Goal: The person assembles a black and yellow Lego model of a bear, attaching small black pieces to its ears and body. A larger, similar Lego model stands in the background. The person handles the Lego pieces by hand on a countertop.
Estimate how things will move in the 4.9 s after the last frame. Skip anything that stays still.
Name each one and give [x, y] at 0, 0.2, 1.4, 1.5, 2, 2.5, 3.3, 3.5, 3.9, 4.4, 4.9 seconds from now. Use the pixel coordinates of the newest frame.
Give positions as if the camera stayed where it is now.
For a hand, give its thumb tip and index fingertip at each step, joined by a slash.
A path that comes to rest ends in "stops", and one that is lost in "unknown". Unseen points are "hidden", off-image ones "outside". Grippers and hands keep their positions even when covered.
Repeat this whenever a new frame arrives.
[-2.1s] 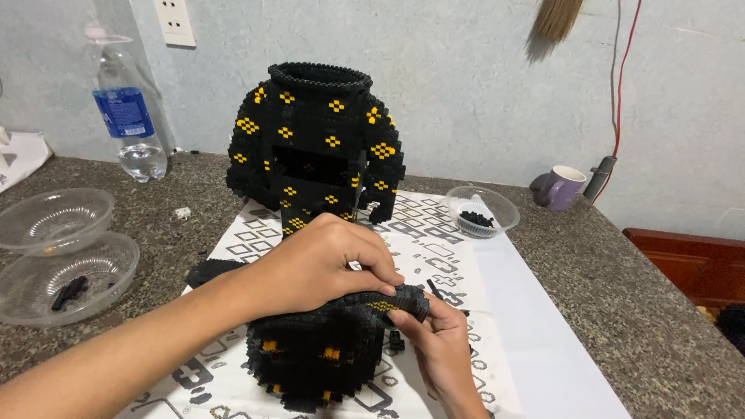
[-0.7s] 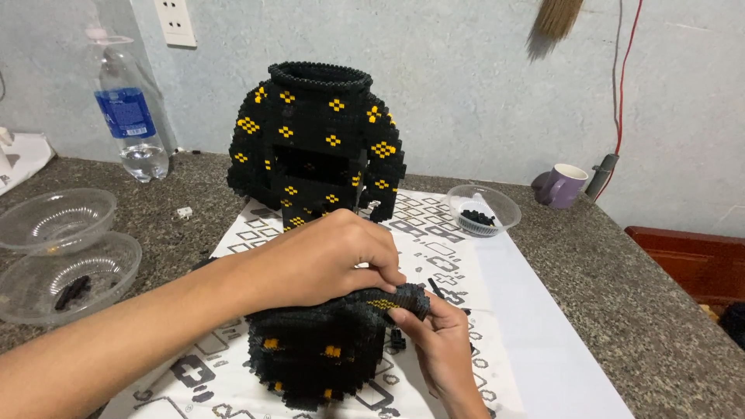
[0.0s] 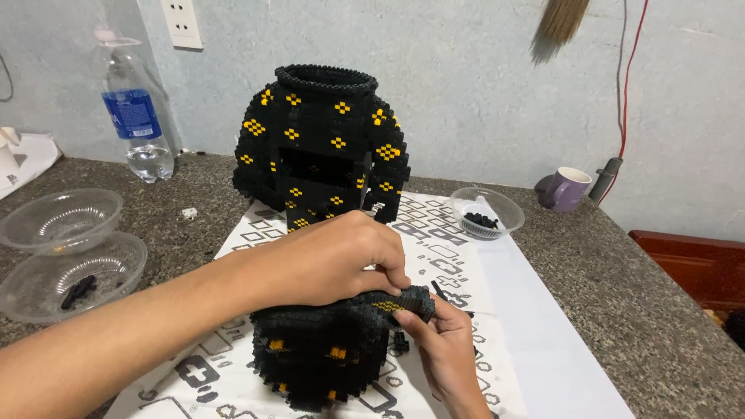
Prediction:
left hand: [399, 291]/[398, 290] [401, 288]/[394, 290] [398, 286]/[397, 290] [397, 283]/[396, 291] [400, 285]/[395, 288] [396, 289]/[401, 284] [396, 294]/[395, 287] [396, 287]/[405, 282] [399, 283]/[418, 260] [392, 284]/[414, 265] [157, 291]/[159, 274]
right hand: [398, 312]/[395, 300] [397, 312]/[395, 302] [398, 313]/[395, 303] [398, 312]/[397, 301] [399, 309]/[397, 299] [399, 312]/[399, 299] [400, 314]/[398, 300] [402, 308]/[400, 297] [403, 299]/[400, 288] [403, 299]/[401, 296] [402, 300]/[404, 285]

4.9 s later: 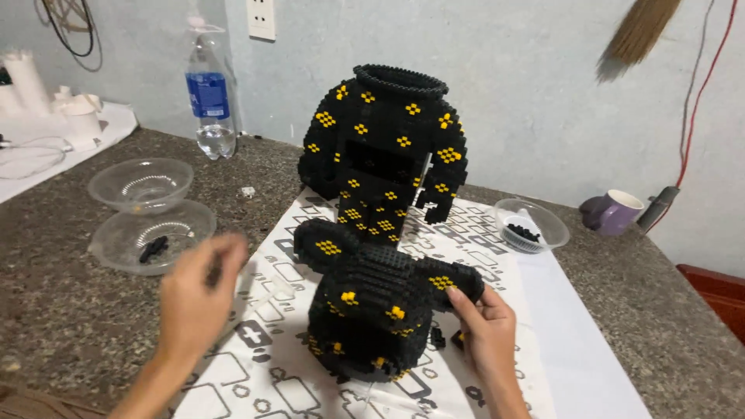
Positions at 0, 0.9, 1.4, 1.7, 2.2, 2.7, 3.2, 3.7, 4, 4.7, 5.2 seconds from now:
small white plastic hammer: [258, 301] [458, 243] [464, 252] [373, 198] [261, 300] [262, 309] stops
small black brick cluster: [438, 338] [438, 338] [438, 338] [438, 338] [438, 338] [436, 318] [456, 327] [481, 323] stops
left hand: [241, 254]/[242, 240] [428, 249]/[452, 229] [435, 261]/[464, 253] [341, 231]/[356, 200] [239, 324]/[255, 300] [343, 374]/[301, 277] [373, 366]/[305, 306] [488, 354]/[488, 309] [492, 336]/[498, 305] [480, 330]/[485, 310] [479, 332]/[486, 307]
right hand: [449, 293]/[451, 280] [435, 288]/[432, 276] [437, 289]/[434, 279] [436, 293]/[440, 287] [449, 332]/[442, 274] [434, 328]/[433, 333] [466, 319]/[456, 294] [489, 312]/[473, 289] [496, 314]/[482, 288] [495, 322]/[480, 294] [492, 320]/[480, 311]

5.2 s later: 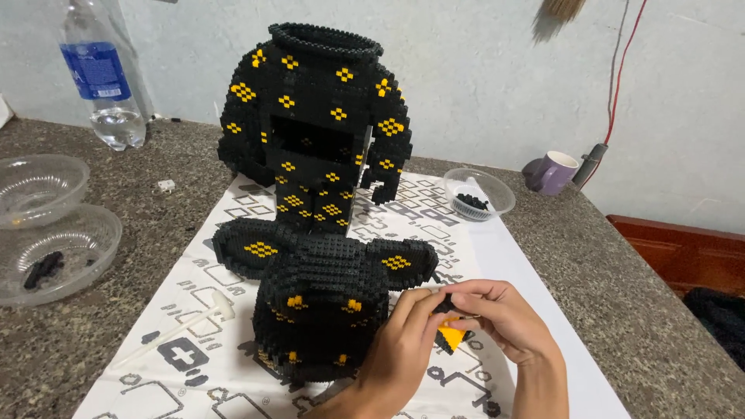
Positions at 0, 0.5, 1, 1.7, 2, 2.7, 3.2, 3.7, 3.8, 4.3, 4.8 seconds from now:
small black brick cluster: [446, 305] [443, 304] [444, 303] [453, 305] [453, 303] [449, 303] [462, 298] [454, 297] [449, 292] [446, 281] [441, 276]
left hand: [439, 317]/[444, 289] [429, 317]/[441, 292] [435, 325]/[441, 298] [435, 322]/[450, 299] [441, 319]/[455, 292] [432, 316]/[448, 286] [443, 305]/[465, 283] [445, 300]/[468, 281] [443, 295]/[459, 280] [442, 280]/[466, 265] [434, 278]/[445, 260]
right hand: [452, 299]/[439, 291] [447, 299]/[433, 302] [440, 310]/[434, 308] [448, 313]/[448, 308] [449, 309]/[446, 308] [438, 315]/[458, 313] [455, 307]/[461, 293] [456, 298]/[457, 284] [455, 304]/[442, 279] [448, 298]/[425, 302] [443, 285]/[422, 294]

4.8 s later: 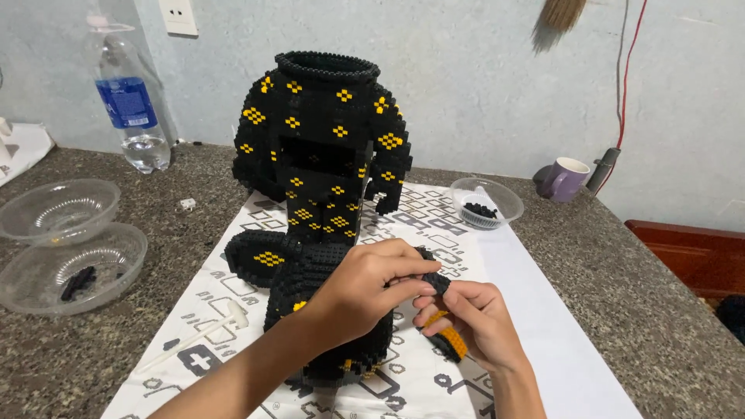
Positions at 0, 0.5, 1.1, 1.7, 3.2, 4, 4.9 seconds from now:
small black brick cluster: [436, 283] [436, 285] [433, 285] [428, 293] [425, 283] [424, 282] [414, 291]
left hand: [426, 284]/[438, 267] [425, 285]/[440, 272] [420, 287]/[431, 274] [402, 297]/[413, 294] [420, 286]/[408, 284] [411, 282]/[400, 290] [397, 289]/[407, 280]
right hand: [441, 292]/[422, 302] [448, 287]/[423, 275] [441, 288]/[418, 301] [434, 295]/[410, 314] [436, 295]/[421, 286] [434, 291]/[426, 273] [429, 294]/[413, 271]

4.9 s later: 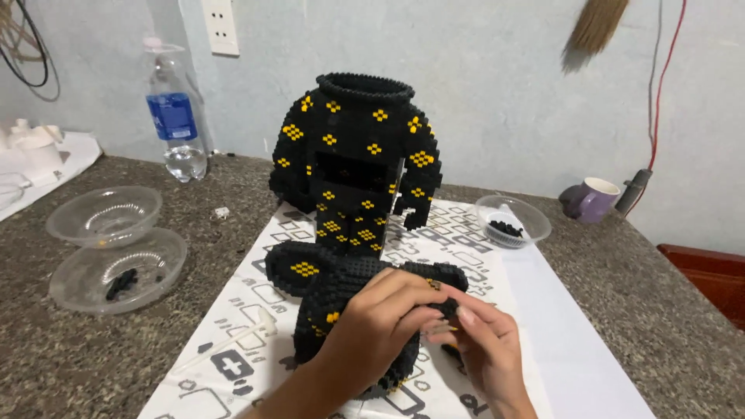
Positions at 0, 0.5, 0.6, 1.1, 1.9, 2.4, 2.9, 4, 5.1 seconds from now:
small black brick cluster: [447, 308] [450, 304] [450, 303] [452, 309] [456, 312] [444, 316] [423, 320] [426, 314] [439, 305]
left hand: [433, 306]/[443, 298] [436, 302]/[447, 291] [438, 302]/[448, 286] [437, 308]/[452, 291] [447, 317]/[446, 311] [433, 314]/[446, 299] [430, 320]/[438, 310] [428, 310]/[427, 310] [434, 320]/[431, 318]
right hand: [459, 312]/[443, 288] [451, 315]/[441, 299] [452, 313]/[444, 299] [448, 319]/[452, 288] [453, 327]/[445, 286] [454, 324]/[432, 302] [432, 325]/[412, 338] [434, 321]/[420, 307] [449, 315]/[437, 295]

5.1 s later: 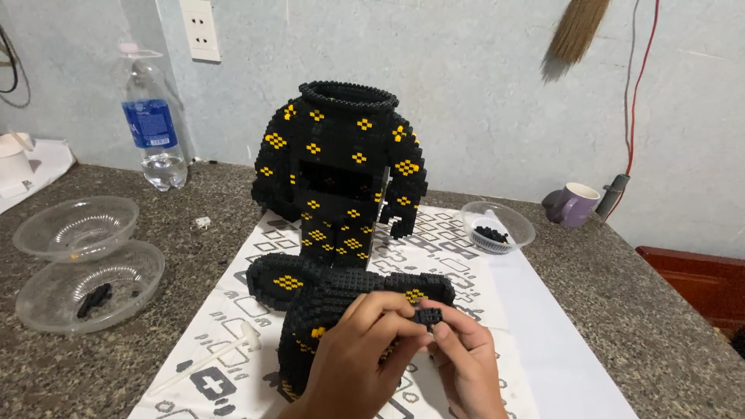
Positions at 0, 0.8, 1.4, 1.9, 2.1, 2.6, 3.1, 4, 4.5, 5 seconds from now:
black and yellow brick bear head: [341, 335] [341, 335] [341, 335] [341, 335] [341, 335] [341, 335] [341, 335] [353, 325] [350, 320] [344, 323]
small black brick cluster: [427, 317] hidden hidden hidden hidden hidden hidden hidden [405, 337] [407, 335]
left hand: [422, 334]/[418, 333] [396, 170]/[393, 143] [415, 157]/[422, 148] [414, 155]/[423, 148] [412, 156]/[423, 148] [413, 155]/[425, 147] [412, 158]/[425, 146] [287, 279]/[278, 250] [285, 272]/[275, 255] [273, 278]/[267, 248]
right hand: [437, 326]/[425, 305] [444, 319]/[431, 313] [399, 193]/[418, 168] [398, 187]/[413, 168] [397, 187]/[414, 168] [399, 187]/[416, 168] [402, 186]/[413, 168] [474, 297]/[414, 273] [421, 293]/[400, 285] [408, 343]/[403, 325]

